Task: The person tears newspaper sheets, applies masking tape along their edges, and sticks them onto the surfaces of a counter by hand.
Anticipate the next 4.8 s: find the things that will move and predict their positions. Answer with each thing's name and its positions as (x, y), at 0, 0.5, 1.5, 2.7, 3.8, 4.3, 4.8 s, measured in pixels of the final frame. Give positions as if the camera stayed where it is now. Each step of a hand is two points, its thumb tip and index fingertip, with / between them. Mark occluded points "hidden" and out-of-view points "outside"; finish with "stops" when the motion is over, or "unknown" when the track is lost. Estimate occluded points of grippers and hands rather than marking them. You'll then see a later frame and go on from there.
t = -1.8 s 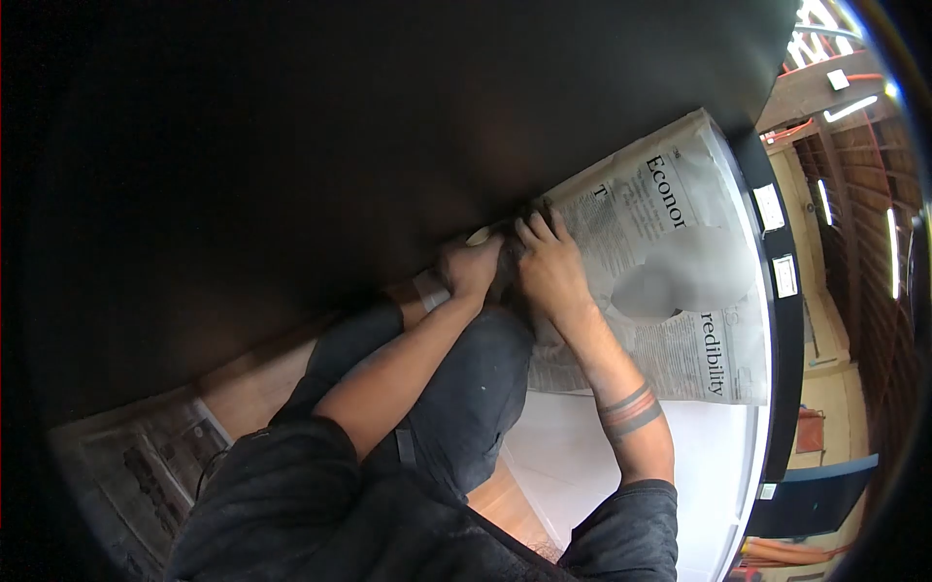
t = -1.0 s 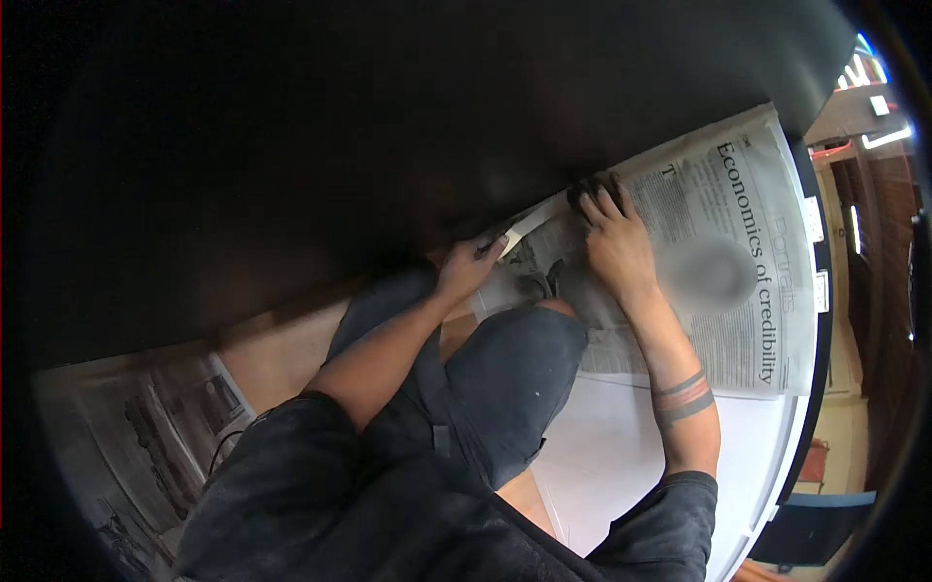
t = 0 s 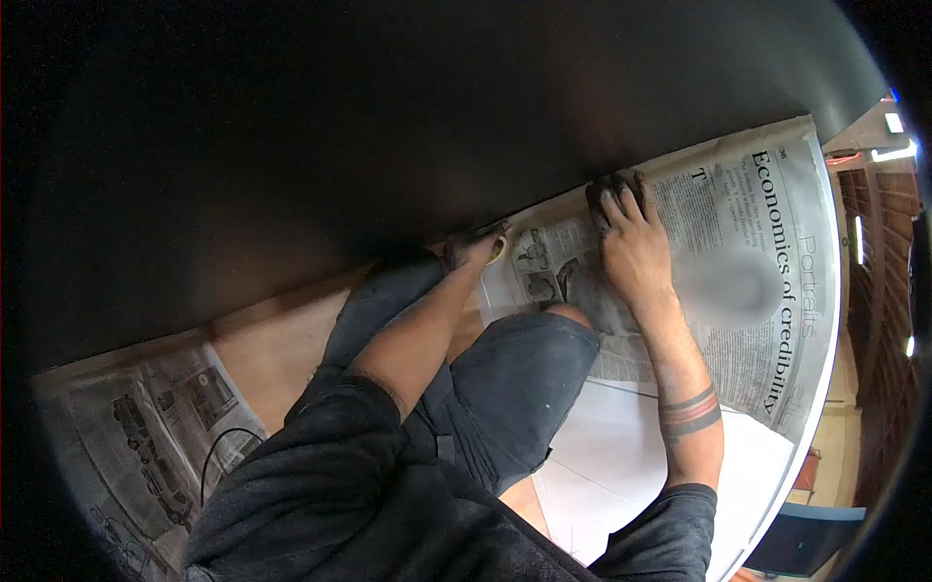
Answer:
masking tape roll: (494, 247) (494, 246) (471, 247) (474, 245) hidden hidden hidden
left hand: (504, 225)/(467, 223) (507, 221)/(465, 216) (488, 240)/(466, 239) (487, 233)/(477, 231) (483, 231)/(480, 233) (474, 261)/(470, 259) (477, 269)/(475, 268)
right hand: (607, 238)/(611, 228) (581, 241)/(585, 227) (522, 249)/(526, 239) (504, 254)/(498, 239) (477, 261)/(475, 248) (467, 273)/(467, 260) (559, 238)/(566, 215)

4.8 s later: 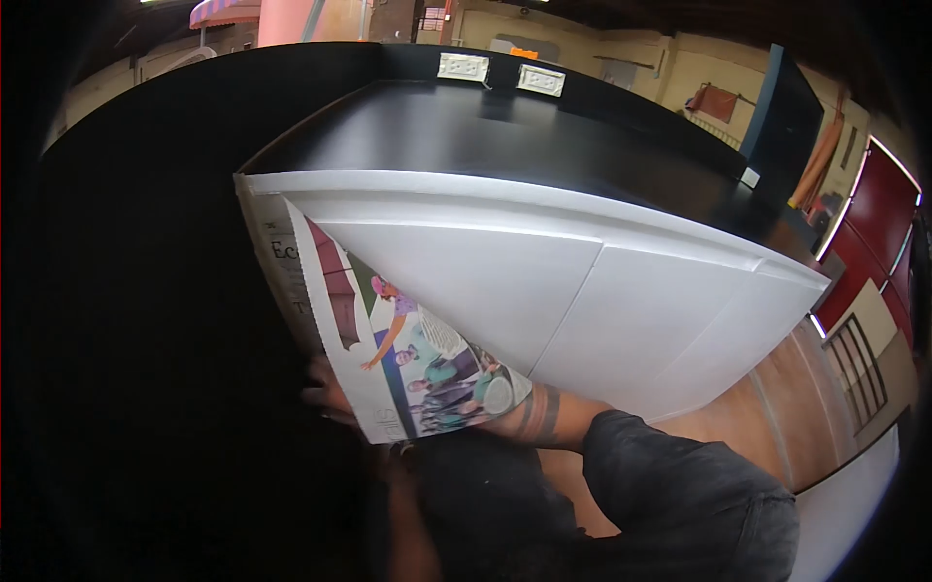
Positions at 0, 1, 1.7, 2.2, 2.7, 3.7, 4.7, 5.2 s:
masking tape roll: hidden (453, 362) (452, 320) (413, 294) (472, 212) (507, 207) (493, 219) (520, 333)
left hand: (388, 444)/(389, 442) (449, 394)/(442, 382) (473, 342)/(461, 337) (444, 297)/(411, 308) (520, 211)/(491, 218) (533, 200)/(516, 222) (546, 208)/(538, 248) (568, 354)/(576, 370)
right hand: (347, 416)/(332, 400) (463, 396)/(468, 297) (512, 294)/(517, 290) (595, 253)/(598, 266) (623, 223)/(624, 236) (631, 214)/(632, 232) (552, 195)/(566, 202) (550, 196)/(564, 206)

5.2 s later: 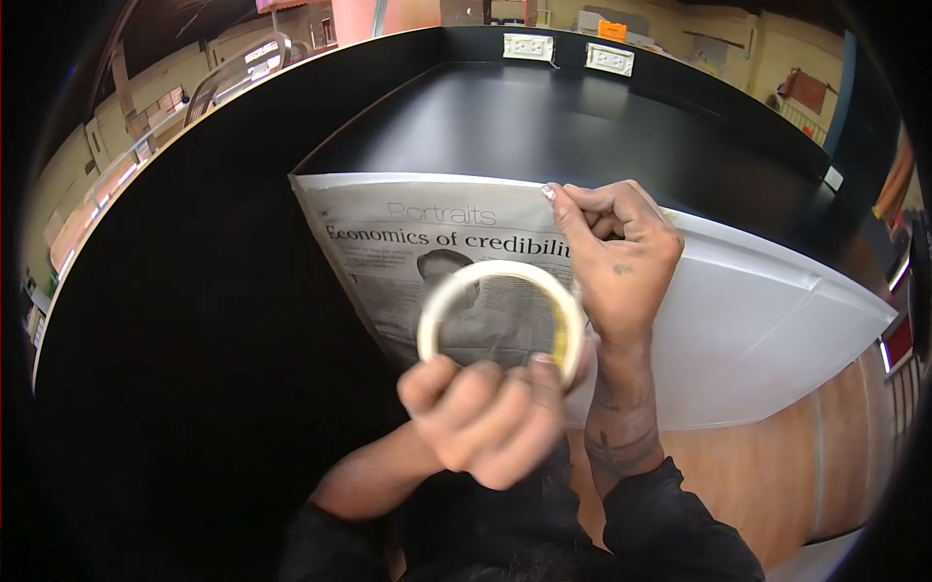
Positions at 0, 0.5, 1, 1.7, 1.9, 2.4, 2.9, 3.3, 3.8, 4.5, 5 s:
masking tape roll: (501, 327) (373, 369) (427, 333) (433, 338) (496, 306) (675, 332) (670, 258) (662, 256) (661, 243) (659, 234) (653, 230)
left hand: (551, 353)/(541, 372) (353, 382)/(371, 392) (401, 369)/(402, 350) (378, 323)/(370, 324) (359, 260)/(358, 263) (299, 203)/(293, 204) (295, 196)/(289, 199) (293, 194)/(281, 197) (310, 192)/(292, 180) (367, 178)/(292, 181) (488, 181)/(353, 178)
right hand: (558, 196)/(573, 206) (511, 259)/(515, 252) (423, 389)/(425, 357) (444, 394)/(446, 373) (480, 362)/(502, 349) (660, 368)/(698, 361) (645, 283)/(681, 285) (638, 283)/(673, 284) (640, 264)/(672, 263) (629, 229)/(666, 238) (627, 221)/(668, 234)

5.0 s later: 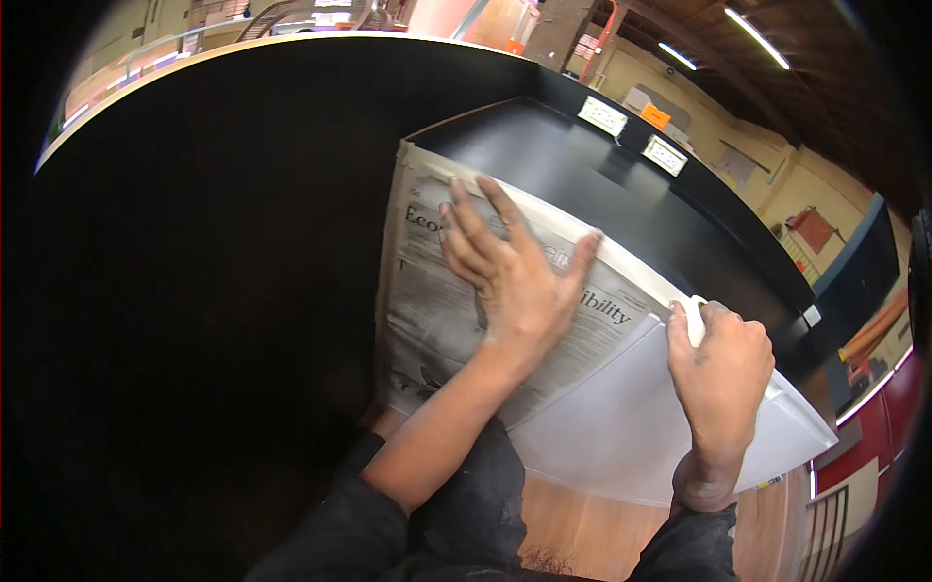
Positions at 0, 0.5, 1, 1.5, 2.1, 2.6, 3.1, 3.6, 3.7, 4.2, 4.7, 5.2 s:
masking tape roll: (698, 320) (697, 322) (701, 317) (718, 310) (581, 452) (411, 548) outside outside hidden hidden hidden hidden
left hand: (590, 237)/(481, 180) (632, 263)/(537, 200) (661, 281)/(585, 222) (666, 283)/(586, 222) unknown
right hand: (685, 308)/(704, 326) (680, 312)/(696, 341) (667, 310)/(688, 334) (674, 323)/(676, 325) unknown

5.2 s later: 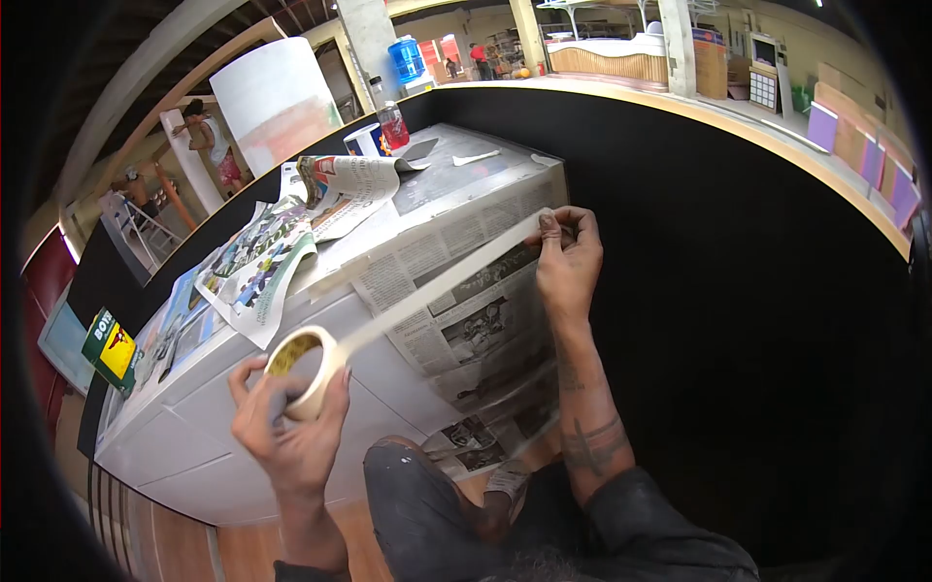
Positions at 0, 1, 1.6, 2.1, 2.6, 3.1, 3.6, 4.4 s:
masking tape roll: (304, 372) (342, 292) (345, 288) (342, 291) (343, 292) (350, 307) (304, 308) (317, 290)
left hand: (337, 377)/(312, 395) (373, 291)/(349, 300) (377, 285)/(348, 292) (377, 285)/(351, 295) (381, 278)/(357, 290) (381, 333)/(362, 316) (325, 296)/(304, 313) (331, 286)/(308, 292)
right hand: (544, 214)/(551, 220) (558, 168)/(564, 171) (540, 177)/(553, 167) (513, 192)/(537, 173) (433, 228)/(472, 203) (414, 240)/(446, 210) (396, 249)/(414, 226) (345, 277)/(351, 272)

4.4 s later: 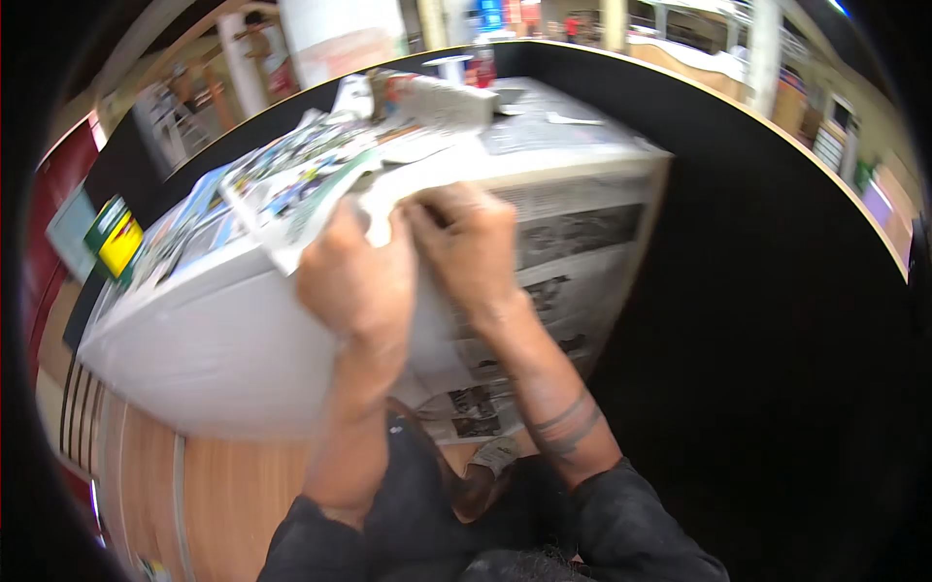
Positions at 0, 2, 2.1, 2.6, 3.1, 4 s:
masking tape roll: (374, 215) hidden (406, 397) (510, 388) (548, 405) (712, 487)
newspaper sheet with colourful sports photos: (299, 178) (299, 178) (299, 178) (299, 178) (265, 177) (599, 473)
left hand: (393, 214)/(362, 216) (398, 350)/(375, 330) (380, 410)/(349, 393) (442, 410)/(441, 383) (176, 218)/(170, 192) outside
right hand: (413, 209)/(422, 204) (447, 303)/(444, 289) (514, 370)/(508, 347) (509, 408)/(493, 393) (540, 411)/(524, 416) (641, 523)/(659, 511)

